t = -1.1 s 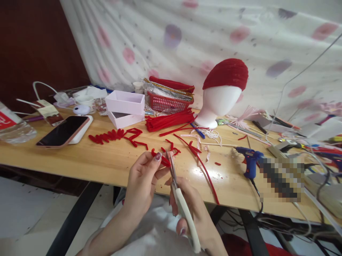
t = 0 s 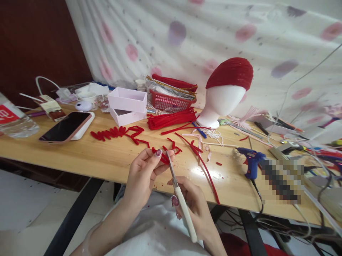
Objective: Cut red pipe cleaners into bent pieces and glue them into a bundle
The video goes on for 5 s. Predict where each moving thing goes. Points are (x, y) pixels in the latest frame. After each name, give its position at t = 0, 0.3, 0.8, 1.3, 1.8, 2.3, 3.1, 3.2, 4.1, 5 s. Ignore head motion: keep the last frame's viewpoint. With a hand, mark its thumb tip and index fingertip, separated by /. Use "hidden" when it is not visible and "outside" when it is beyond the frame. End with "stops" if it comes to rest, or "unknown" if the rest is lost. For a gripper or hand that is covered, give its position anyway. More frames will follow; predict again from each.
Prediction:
white-handled scissors: (178, 191) (180, 191) (179, 190) (179, 191) (177, 190) (174, 189) (188, 184) (187, 181) (176, 195) (177, 195)
small red pipe cleaner loop: (162, 156) (165, 160) (164, 160) (162, 158) (166, 162) (165, 162) (163, 160) stops
left hand: (163, 150)/(159, 156) (166, 153)/(160, 161) (168, 153)/(160, 162) (165, 151)/(160, 159) (164, 152)/(168, 162) (163, 151)/(168, 162) (159, 150)/(166, 156) (159, 151)/(167, 157) (156, 153)/(163, 168) (158, 154)/(164, 166)
right hand: (170, 197)/(167, 188) (170, 199)/(167, 191) (169, 197)/(166, 192) (170, 198)/(166, 190) (168, 194)/(166, 193) (166, 194)/(163, 188) (182, 187)/(176, 178) (182, 183)/(178, 174) (171, 202)/(168, 196) (172, 202)/(168, 191)

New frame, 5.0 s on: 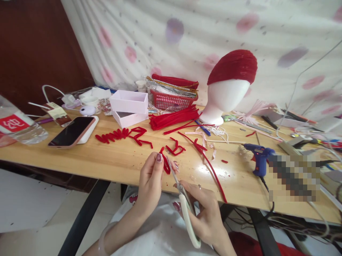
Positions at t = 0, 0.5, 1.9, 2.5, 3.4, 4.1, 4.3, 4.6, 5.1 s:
white-handled scissors: (182, 195) (205, 176) (200, 181) (191, 192) (189, 194) stops
small red pipe cleaner loop: (165, 161) (167, 155) (181, 168) (168, 152) (169, 152) (170, 155) (171, 155) stops
left hand: (161, 154)/(168, 166) (162, 151)/(164, 164) (183, 166)/(183, 168) (168, 146)/(166, 155) (167, 148)/(165, 156) (170, 150)/(166, 158) stops
right hand: (178, 202)/(173, 191) (197, 183)/(200, 167) (198, 178)/(191, 180) (184, 201)/(175, 189) (178, 205)/(176, 200) (179, 202)/(178, 199) (177, 202)/(177, 199) (174, 204)/(178, 198) (177, 203)/(177, 200)

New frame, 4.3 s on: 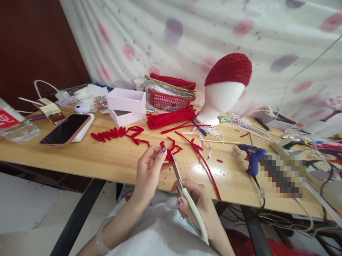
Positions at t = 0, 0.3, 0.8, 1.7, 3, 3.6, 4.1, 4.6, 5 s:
white-handled scissors: (184, 191) (184, 191) (183, 192) (183, 192) (203, 179) (208, 178) (213, 181) (209, 177) (213, 176)
small red pipe cleaner loop: (168, 154) (168, 155) (168, 156) (166, 154) (162, 151) (163, 153) (186, 174) (184, 171) (178, 163)
left hand: (167, 148)/(164, 157) (166, 148)/(163, 158) (167, 150)/(166, 158) (165, 148)/(162, 157) (164, 147)/(161, 151) (164, 152)/(158, 148) (190, 175)/(181, 171) (184, 168)/(178, 166) (175, 161)/(171, 160)
right hand: (174, 200)/(173, 197) (171, 202)/(174, 196) (174, 201)/(173, 198) (172, 203)/(172, 197) (187, 177)/(191, 169) (199, 183)/(203, 169) (194, 173)/(201, 168) (191, 172)/(199, 165) (196, 171)/(202, 165)

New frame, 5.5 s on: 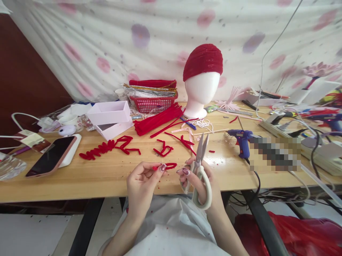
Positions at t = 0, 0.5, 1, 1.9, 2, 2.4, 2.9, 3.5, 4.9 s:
white-handled scissors: (198, 171) (184, 179) (184, 181) (184, 181) (184, 181) (195, 176) (201, 175) (185, 184) (187, 185)
small red pipe cleaner loop: (167, 166) (158, 166) (156, 167) (157, 166) (157, 167) (156, 162) (160, 166) (154, 169) (156, 168)
left hand: (163, 164)/(158, 166) (159, 164)/(156, 165) (160, 164)/(150, 167) (161, 162)/(155, 166) (160, 162)/(155, 165) (154, 158)/(149, 165) (156, 164)/(151, 166) (152, 166)/(143, 170) (154, 166)/(139, 180)
right hand: (181, 171)/(186, 165) (174, 180)/(177, 170) (176, 183)/(176, 171) (173, 184)/(175, 174) (173, 184)/(175, 173) (181, 179)/(183, 170) (183, 174)/(188, 165) (177, 185)/(175, 175) (176, 182)/(177, 179)

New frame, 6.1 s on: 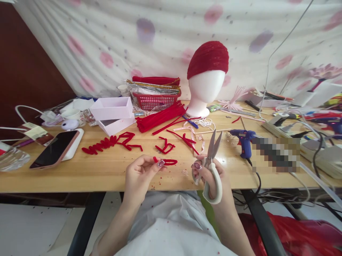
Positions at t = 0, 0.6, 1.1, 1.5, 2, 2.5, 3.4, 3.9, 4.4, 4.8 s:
white-handled scissors: (209, 168) (211, 168) (216, 165) (219, 165) (221, 164) (193, 173) (202, 171) (192, 175) (191, 180) (182, 187)
small red pipe cleaner loop: (166, 162) (154, 154) (150, 151) (153, 152) (154, 151) (168, 164) (175, 170) (170, 169) (157, 157) (153, 159)
left hand: (163, 160)/(157, 164) (152, 156)/(151, 155) (148, 150)/(145, 156) (152, 146)/(150, 154) (150, 149)/(152, 149) (156, 160)/(162, 163) (166, 169)/(167, 169) (166, 165)/(170, 165) (155, 152)/(152, 158) (152, 154)/(150, 160)
right hand: (194, 162)/(196, 159) (196, 162)/(199, 158) (201, 159)/(204, 157) (205, 158)/(207, 154) (207, 157)/(210, 154) (173, 176)/(180, 164) (183, 169)/(188, 161) (173, 181)/(179, 168) (174, 185)/(177, 177) (169, 194)/(170, 188)

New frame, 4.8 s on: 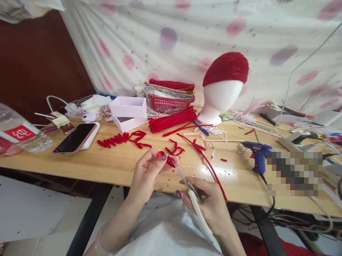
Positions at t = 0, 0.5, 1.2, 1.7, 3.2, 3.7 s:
right hand: (178, 196)/(178, 191) (180, 191)/(183, 194) (179, 195)/(182, 193) (181, 189)/(185, 193) (180, 192)/(182, 186) (181, 186)/(183, 183)

